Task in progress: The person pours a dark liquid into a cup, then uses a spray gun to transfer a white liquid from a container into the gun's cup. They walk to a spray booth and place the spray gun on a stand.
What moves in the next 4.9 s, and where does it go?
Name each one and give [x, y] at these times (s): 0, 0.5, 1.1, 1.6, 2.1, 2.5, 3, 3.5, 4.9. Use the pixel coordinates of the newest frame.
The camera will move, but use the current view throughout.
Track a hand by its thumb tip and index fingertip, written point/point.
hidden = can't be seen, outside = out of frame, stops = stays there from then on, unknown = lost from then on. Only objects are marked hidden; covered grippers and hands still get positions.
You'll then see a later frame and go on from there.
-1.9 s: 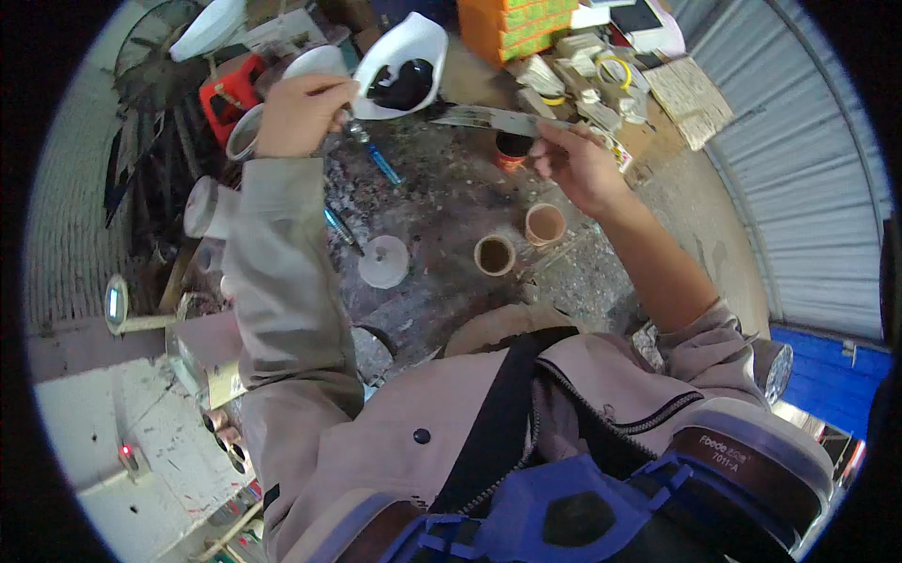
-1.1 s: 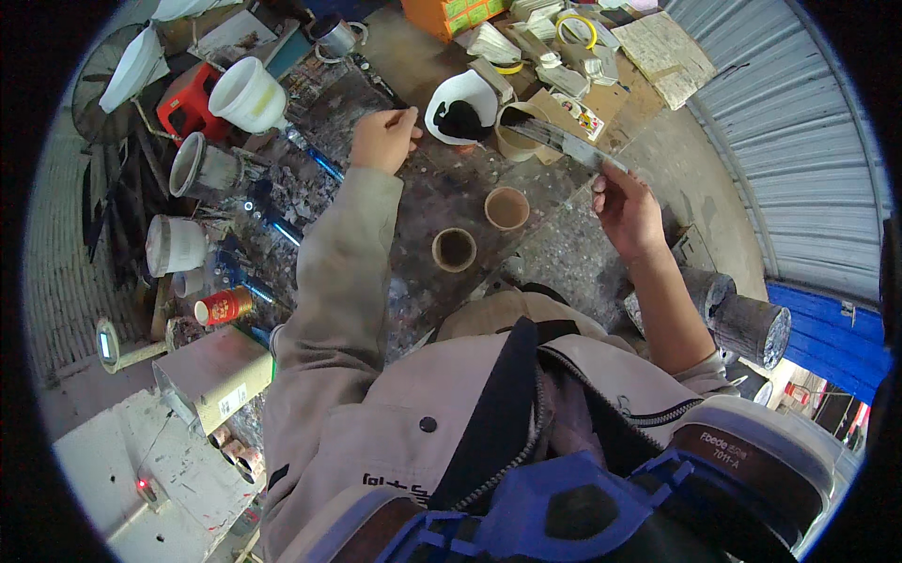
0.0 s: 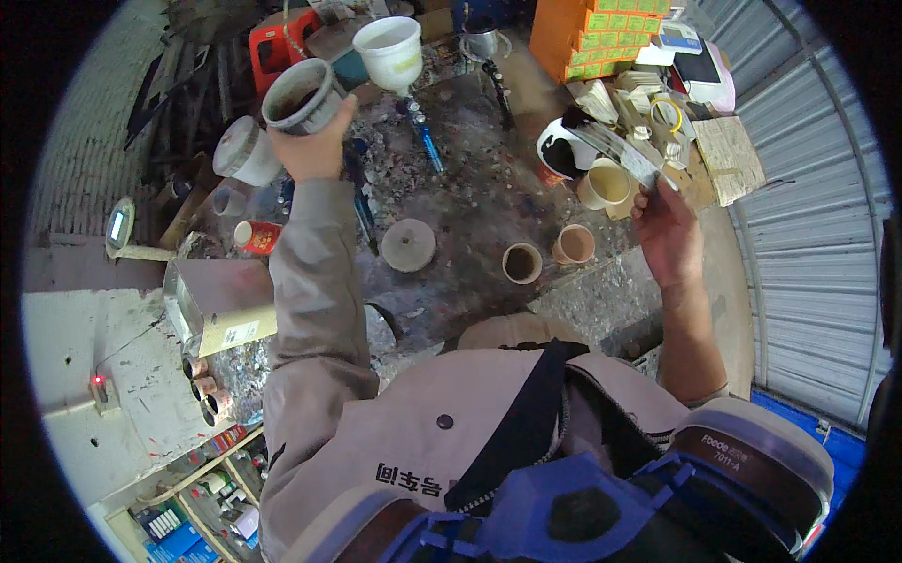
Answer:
metal stirring stick: [617, 149] [410, 214] [472, 387] [621, 506] [607, 551] [599, 560] [601, 562] outside outside
spray gun with grey cup: [304, 101] [363, 264] [471, 403] [602, 521] [599, 558] [589, 562] outside outside outside
left hand: [354, 100]/[294, 88] [419, 279]/[356, 199] [484, 386]/[463, 314] [572, 499]/[610, 468] [570, 534]/[612, 527] [561, 537]/[601, 535] [571, 545]/[611, 545] [578, 550]/[618, 550] outside
right hand: [664, 183]/[655, 179] [441, 210]/[432, 194] [498, 392]/[500, 383] [619, 512]/[626, 506] [604, 555]/[610, 552] outside/[600, 561] outside outside outside

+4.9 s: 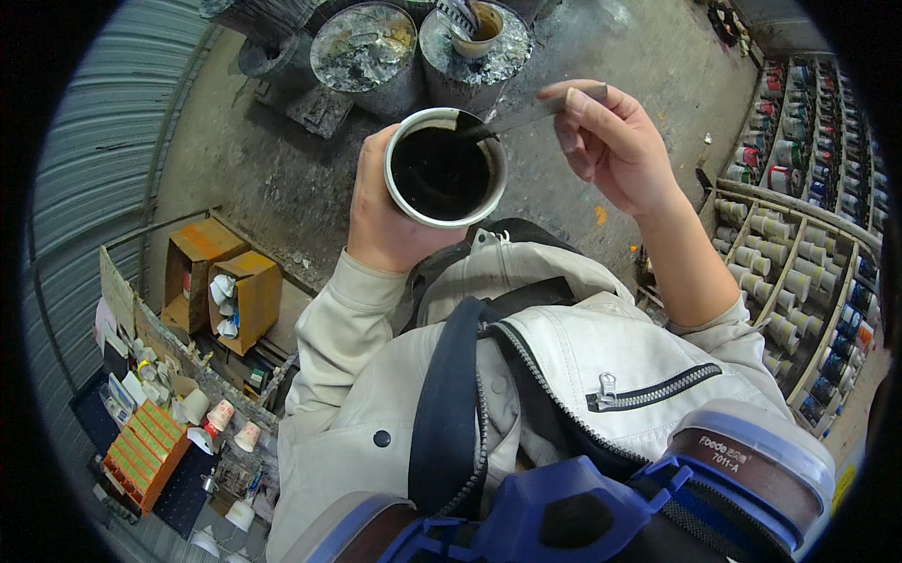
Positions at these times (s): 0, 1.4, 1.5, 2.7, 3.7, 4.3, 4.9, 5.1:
metal stirring stick: [524, 115] [502, 24] [503, 22] hidden hidden hidden hidden hidden
spray gun with grey cup: [445, 169] [296, 371] [299, 373] [315, 411] [408, 515] [389, 527] [348, 517] [337, 517]
grey cup lid: [357, 503] [357, 503] [357, 503] [357, 503] [357, 503] [357, 507] [336, 530] [327, 531]
left hand: [474, 209]/[420, 125] [331, 352]/[279, 353] [337, 358]/[279, 362] [346, 384]/[296, 398] [396, 497]/[405, 521] [371, 511]/[396, 538] [338, 507]/[352, 532] [327, 507]/[338, 533]
right hand: [573, 95]/[544, 99] [505, 8]/[515, 17] [507, 4]/[518, 13] [514, 8]/[531, 10] [347, 488]/[327, 482] [364, 518]/[360, 516] [316, 524]/[354, 553] [311, 522]/[345, 556]

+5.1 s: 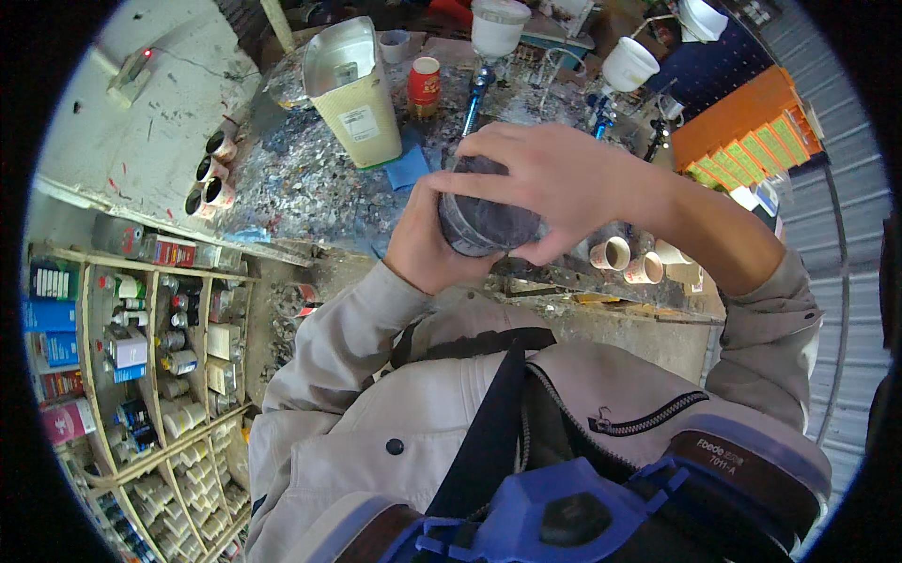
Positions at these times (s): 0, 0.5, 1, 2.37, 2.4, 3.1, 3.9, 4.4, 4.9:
spray gun with grey cup: [472, 236] [508, 216] [542, 200] [553, 36] [554, 37] [651, 51] [662, 123] [645, 117] [589, 39]
grey cup lid: [490, 207] [530, 195] [588, 190] [553, 21] [554, 22] [646, 19] hidden hidden [591, 21]
left hand: [494, 257]/[463, 177] [536, 244]/[512, 167] [574, 240]/[575, 154] [579, 63]/[546, 21] [579, 64]/[552, 21] [693, 102]/[687, 35] [739, 169]/[696, 42] [726, 167]/[684, 38] [601, 62]/[589, 36]
right hand: [526, 238]/[444, 188] [509, 232]/[516, 147] [552, 222]/[599, 129] [605, 377]/[595, 388] [602, 376]/[590, 393] [613, 215]/[639, 203] [605, 229]/[620, 225] [592, 220]/[616, 212] [622, 314]/[635, 294]

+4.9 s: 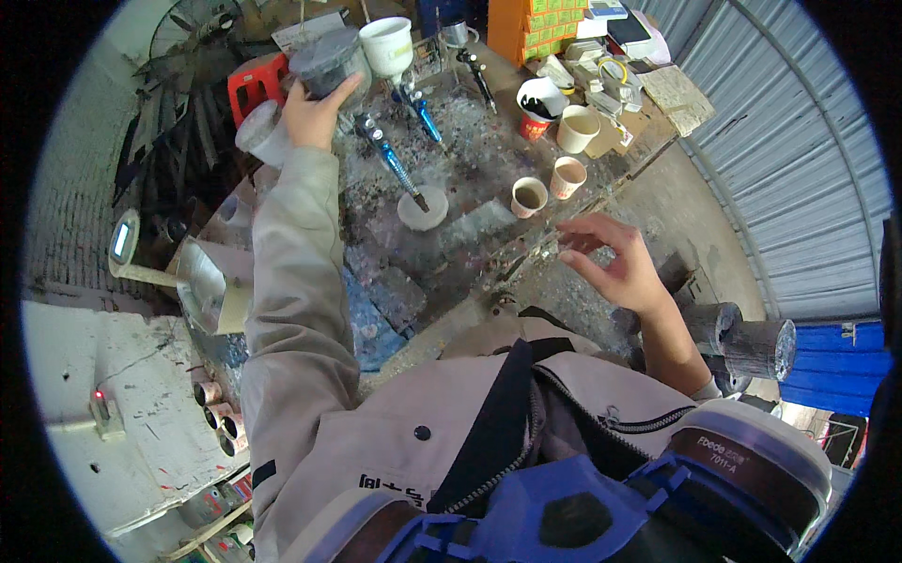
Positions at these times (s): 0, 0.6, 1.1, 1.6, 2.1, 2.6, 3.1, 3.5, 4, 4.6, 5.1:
spray gun with white cup: [388, 46] [388, 46] [380, 49] [315, 151] [291, 267] [272, 329] [300, 311] [375, 243] [519, 165] [612, 155] [637, 164]
left hand: [356, 77]/[331, 67] [347, 99]/[313, 91] [331, 240]/[311, 226] [373, 166]/[315, 143] [336, 281]/[294, 255] [312, 338]/[278, 311] [337, 323]/[302, 286] [409, 266]/[362, 226] [542, 198]/[494, 147] [633, 191]/[594, 136] [658, 202]/[619, 148]
right hand: [566, 255]/[562, 228] [487, 154]/[491, 153] [410, 112]/[425, 111] [449, 244]/[450, 221] [413, 324]/[425, 299] [397, 365]/[406, 348] [415, 360]/[429, 345] [474, 326]/[486, 308] [573, 284]/[590, 271] [634, 275]/[643, 265] [646, 280]/[657, 272]

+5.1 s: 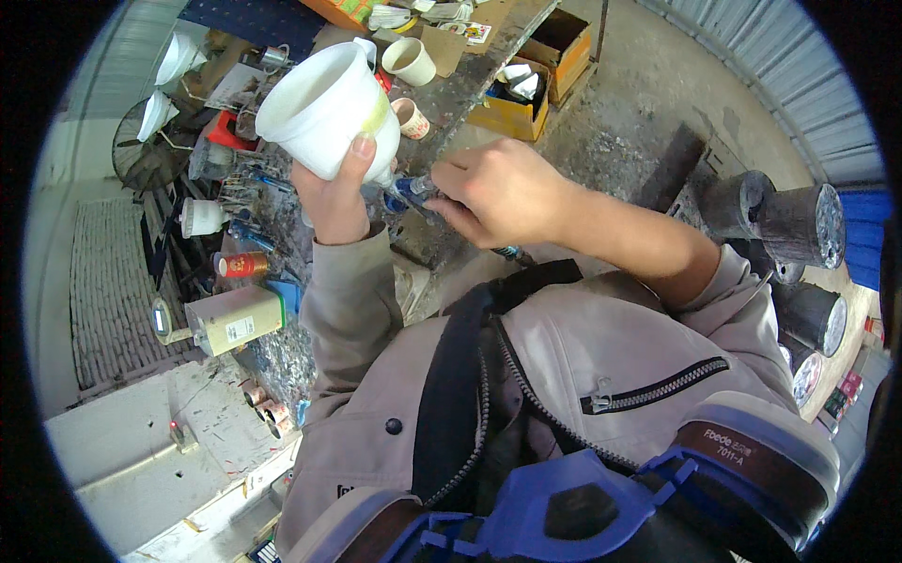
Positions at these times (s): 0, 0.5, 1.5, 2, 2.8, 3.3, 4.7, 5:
spray gun with white cup: [330, 115] [336, 123] [348, 124] [342, 113] [346, 125] [354, 127] stops
left hand: [364, 135]/[328, 105] [361, 148]/[327, 112] [357, 147]/[334, 109] [392, 140]/[345, 101] [379, 157]/[328, 112] [374, 158]/[332, 110] [379, 157]/[347, 109] [373, 152]/[344, 111]
right hand: [435, 211]/[460, 192] [468, 227]/[483, 177] [451, 222]/[477, 194] [469, 214]/[490, 203] [460, 225]/[476, 204] [458, 227]/[473, 211] [467, 249]/[488, 218] [457, 225]/[480, 217]

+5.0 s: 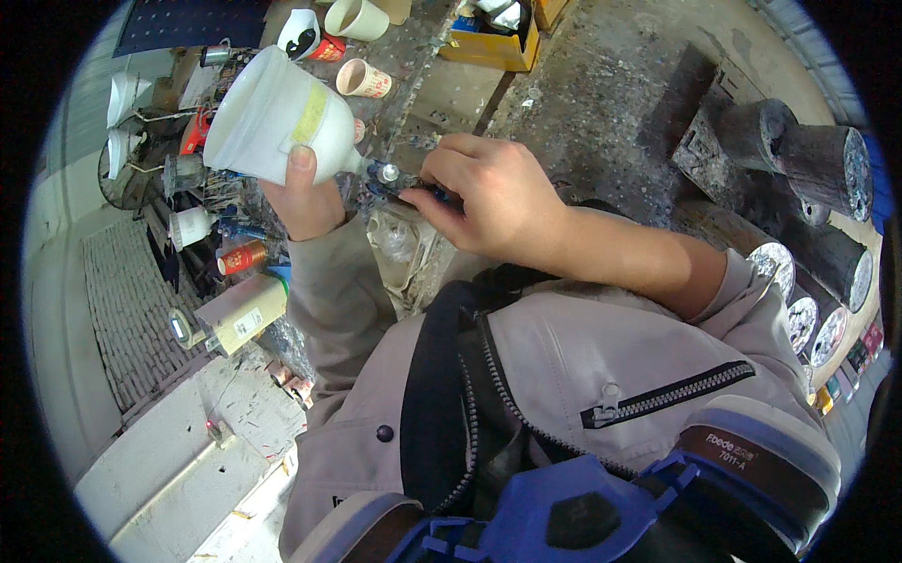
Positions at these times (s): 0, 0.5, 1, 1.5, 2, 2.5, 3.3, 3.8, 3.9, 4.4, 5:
spray gun with white cup: [282, 120] [263, 146] [234, 240] [221, 286] [223, 268] [204, 266] [282, 354] [301, 343] [300, 336] [311, 349] [321, 349]
left hand: [299, 145]/[274, 100] [283, 173]/[253, 131] [250, 259]/[228, 218] [236, 300]/[217, 265] [239, 295]/[219, 278] [294, 265]/[293, 248] [330, 332]/[338, 330] [350, 329]/[354, 328] [349, 323]/[350, 324] [352, 329]/[354, 331] [361, 329]/[362, 331]
right hand: [414, 200]/[439, 186] [388, 213]/[400, 194] [329, 268]/[339, 255] [304, 301]/[300, 282] [302, 302]/[309, 282] [292, 281]/[264, 244] [123, 81]/[126, 70] [126, 84]/[126, 76] [128, 83]/[130, 72] [118, 78]/[122, 69] [122, 73]/[121, 70]

